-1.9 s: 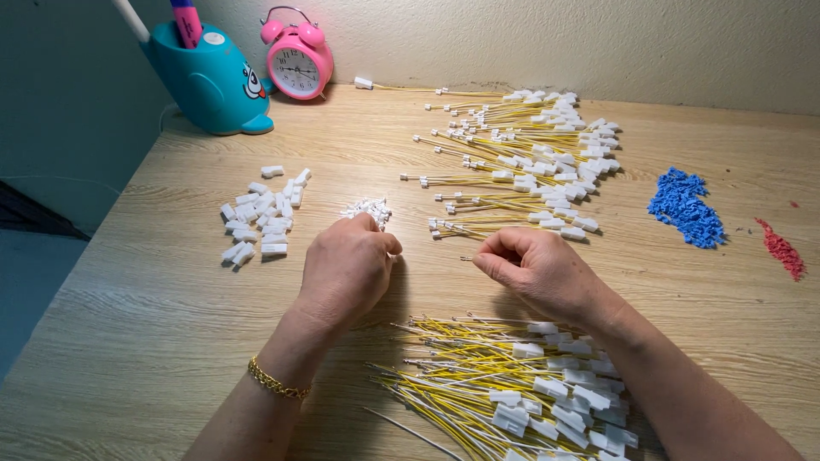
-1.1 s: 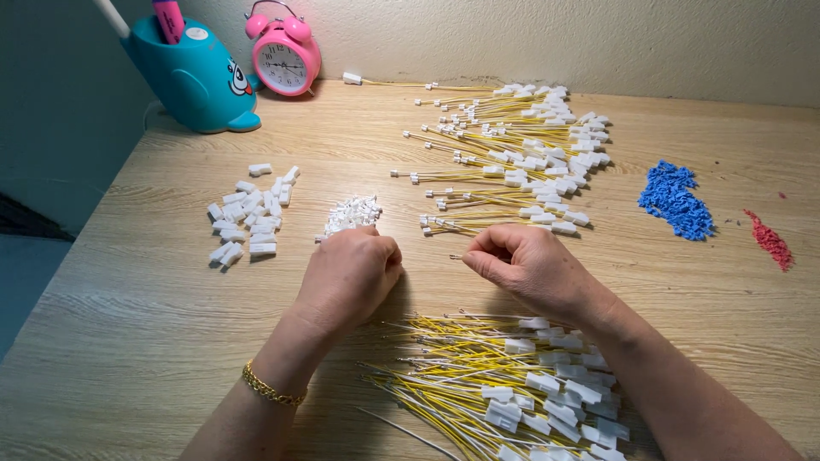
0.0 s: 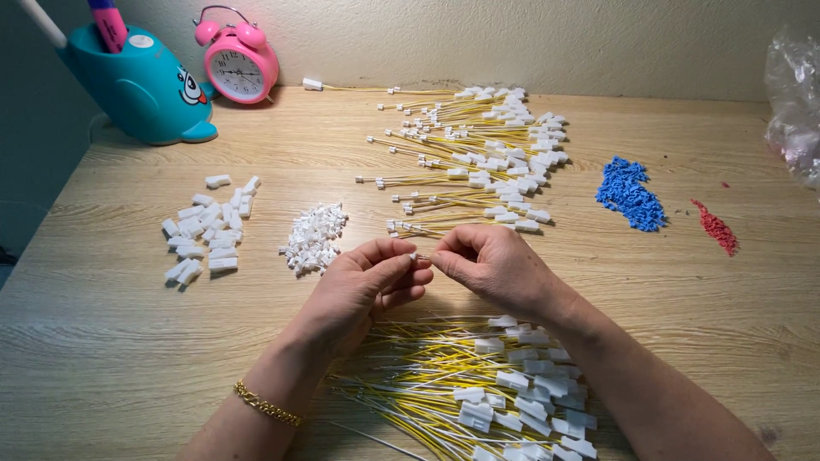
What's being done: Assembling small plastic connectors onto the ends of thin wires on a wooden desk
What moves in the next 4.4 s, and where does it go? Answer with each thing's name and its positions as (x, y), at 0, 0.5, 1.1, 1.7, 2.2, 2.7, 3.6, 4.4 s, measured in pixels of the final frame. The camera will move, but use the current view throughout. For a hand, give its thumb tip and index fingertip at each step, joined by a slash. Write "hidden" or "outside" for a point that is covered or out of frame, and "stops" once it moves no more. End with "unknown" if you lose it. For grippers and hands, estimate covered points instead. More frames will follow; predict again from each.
yellow and white wire pair with white plug: (428, 259) (435, 257) (431, 262) (428, 259) (424, 257) (438, 239) (432, 246) (432, 246)
yellow and white wire pair with white plug: hidden hidden hidden hidden hidden hidden (477, 303) (469, 280)
small white connector: (414, 256) (419, 257) (422, 263) (419, 258) (418, 256) (401, 238) (394, 238) (394, 238)
left hand: (411, 258)/(415, 250) (412, 259)/(417, 249) (418, 266)/(423, 253) (416, 259)/(415, 244) (415, 257)/(411, 238) (403, 245)/(401, 226) (416, 268)/(425, 250) (428, 280)/(438, 279)
right hand: (433, 257)/(436, 264) (436, 262)/(437, 266) (438, 263)/(436, 268) (429, 258)/(430, 266) (429, 251)/(424, 255) (441, 228)/(434, 226) (528, 307)/(538, 308) (517, 284)/(511, 291)

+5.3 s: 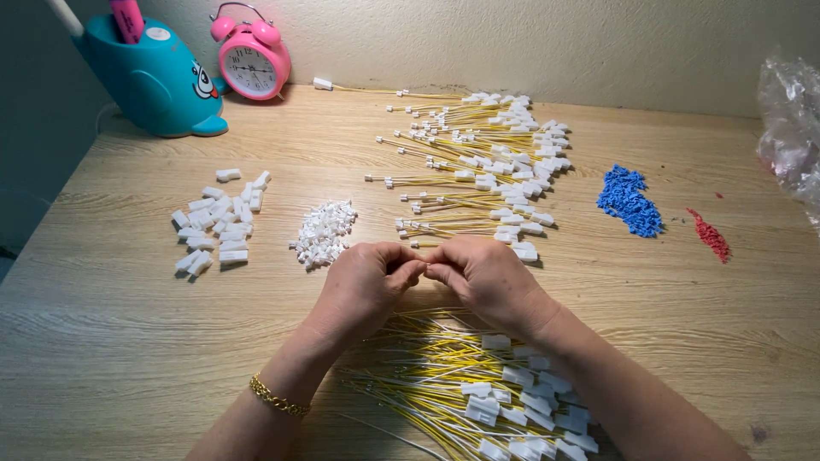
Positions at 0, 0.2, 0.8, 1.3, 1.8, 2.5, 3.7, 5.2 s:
left hand: (419, 264)/(420, 267) (416, 260)/(422, 253) (424, 265)/(426, 257) (425, 259)/(426, 255) (420, 254)/(423, 251) (428, 256)/(429, 257) (340, 234)/(345, 234) (416, 238)/(426, 242)
right hand: (425, 268)/(424, 270) (430, 260)/(428, 267) (438, 271)/(433, 270) (441, 265)/(439, 266) (444, 253)/(439, 256) (443, 261)/(443, 264) (447, 261)/(443, 266) (437, 263)/(435, 267)

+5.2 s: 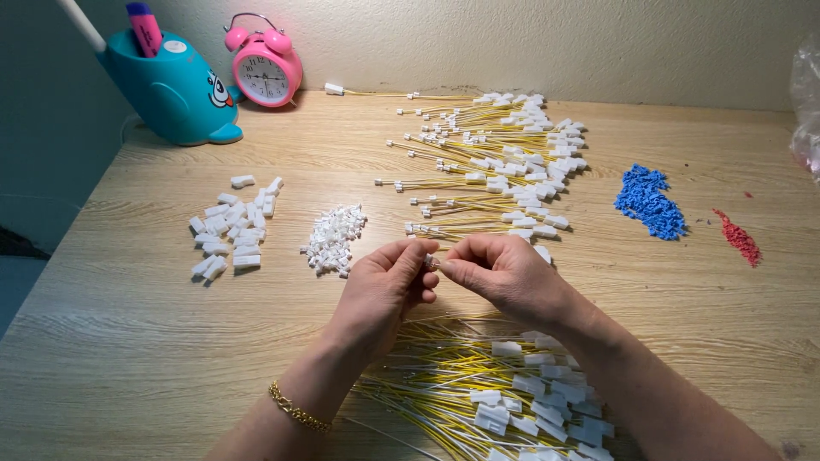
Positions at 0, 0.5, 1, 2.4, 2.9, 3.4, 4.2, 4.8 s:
yellow and white wire pair with white plug: (441, 265) (439, 256) (441, 253) (444, 255) (457, 233) hidden hidden hidden
yellow and white wire pair with white plug: hidden hidden hidden hidden (465, 318) (465, 318) (468, 289) (477, 269)
small white connector: (430, 261) (431, 251) (424, 249) (438, 252) (424, 231) hidden hidden hidden
bunch of wires with connectors on both ends: (487, 202) (487, 202) (487, 202) (487, 202) (473, 205) (476, 176) (495, 184) (495, 184)
left hand: (424, 243)/(435, 246) (426, 246)/(432, 242) (418, 246)/(425, 241) (434, 251)/(438, 244) (404, 240)/(408, 220) (454, 292)/(457, 279) (472, 294)/(473, 275) (426, 274)/(428, 277)
right hand: (445, 268)/(443, 272) (438, 255)/(437, 259) (452, 258)/(452, 263) (451, 254)/(449, 258) (456, 235)/(463, 231) (461, 199)/(464, 188) (508, 291)/(513, 287) (550, 275)/(545, 263)

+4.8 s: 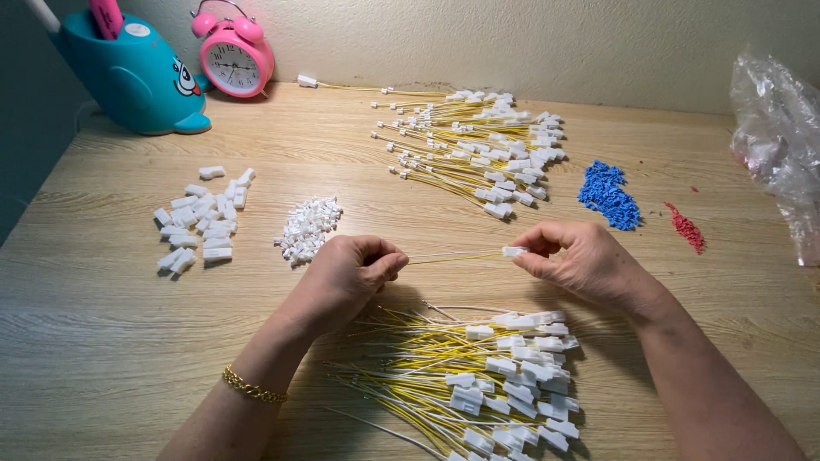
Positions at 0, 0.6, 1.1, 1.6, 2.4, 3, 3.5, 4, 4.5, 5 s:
yellow and white wire pair with white plug: (451, 257) (407, 255) (413, 248) (413, 251) (411, 250) (412, 251) (421, 244) stops
left hand: (401, 263)/(403, 266) (402, 253)/(404, 255) (400, 254)/(403, 247) (399, 250)/(404, 251) (404, 247)/(405, 253) (402, 248)/(405, 254) (334, 209)/(334, 191) (330, 226)/(326, 223) (368, 236)/(360, 236) (413, 252)/(414, 243)
right hand: (519, 262)/(514, 251) (410, 257)/(406, 262) (421, 251)/(417, 259) (420, 253)/(418, 256) (415, 252)/(415, 254) (416, 253)/(420, 258) (430, 247)/(427, 252) stops

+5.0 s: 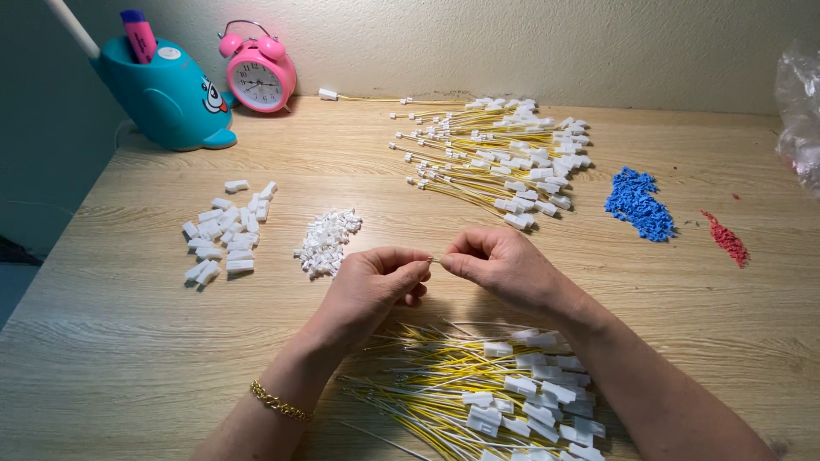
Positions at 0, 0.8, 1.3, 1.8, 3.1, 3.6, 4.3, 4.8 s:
yellow and white wire pair with white plug: (437, 260) (437, 263) (438, 264) (440, 264) (439, 266) (441, 240) (464, 252) (464, 252)
small white connector: (429, 260) (431, 264) (427, 263) (429, 264) (430, 266) (411, 242) (418, 251) (418, 251)
left hand: (430, 266)/(431, 256) (429, 268)/(432, 264) (426, 261)/(425, 256) (427, 262)/(425, 251) (430, 269)/(427, 245) (412, 245)/(410, 229) (411, 264)/(418, 240) (463, 304)/(466, 297)
right hand: (445, 265)/(443, 266) (444, 268)/(443, 271) (444, 267)/(444, 271) (445, 270)/(446, 274) (440, 269)/(447, 274) (450, 234)/(450, 236) (490, 356)/(503, 346) (498, 336)/(511, 343)

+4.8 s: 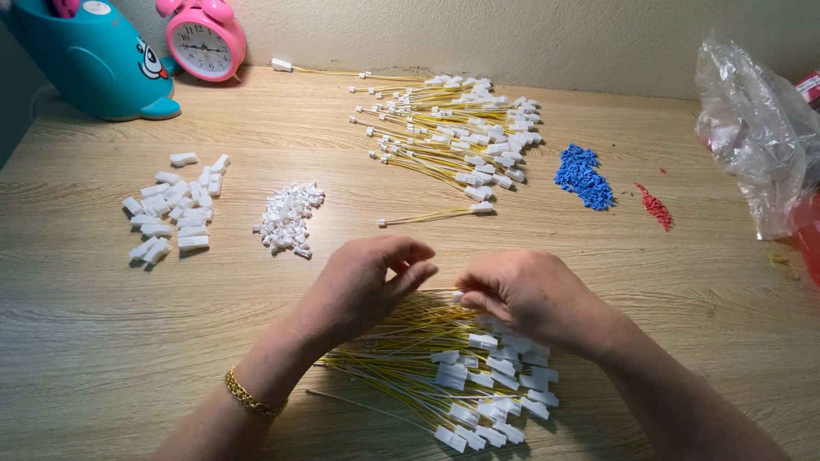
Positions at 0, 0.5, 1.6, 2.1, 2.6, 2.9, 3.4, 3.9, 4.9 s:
yellow and white wire pair with white plug: (429, 297) (437, 293) (426, 255) (421, 243) (399, 244) (401, 235) (401, 237) (403, 244) (407, 229)
left hand: (428, 267)/(431, 261) (433, 302)/(430, 294) (414, 261)/(415, 264) (384, 252)/(385, 255) (389, 244)/(391, 246) (387, 250)/(393, 244) (392, 247)/(391, 229) (392, 247)/(394, 234) (396, 238)/(388, 215)
right hand: (461, 296)/(474, 302) (456, 289)/(452, 292) (457, 243)/(454, 251) (486, 221)/(486, 206) (404, 242)/(404, 248) (413, 237)/(412, 244) (413, 238)/(412, 246) (412, 242)/(415, 251) (417, 229)/(415, 234)

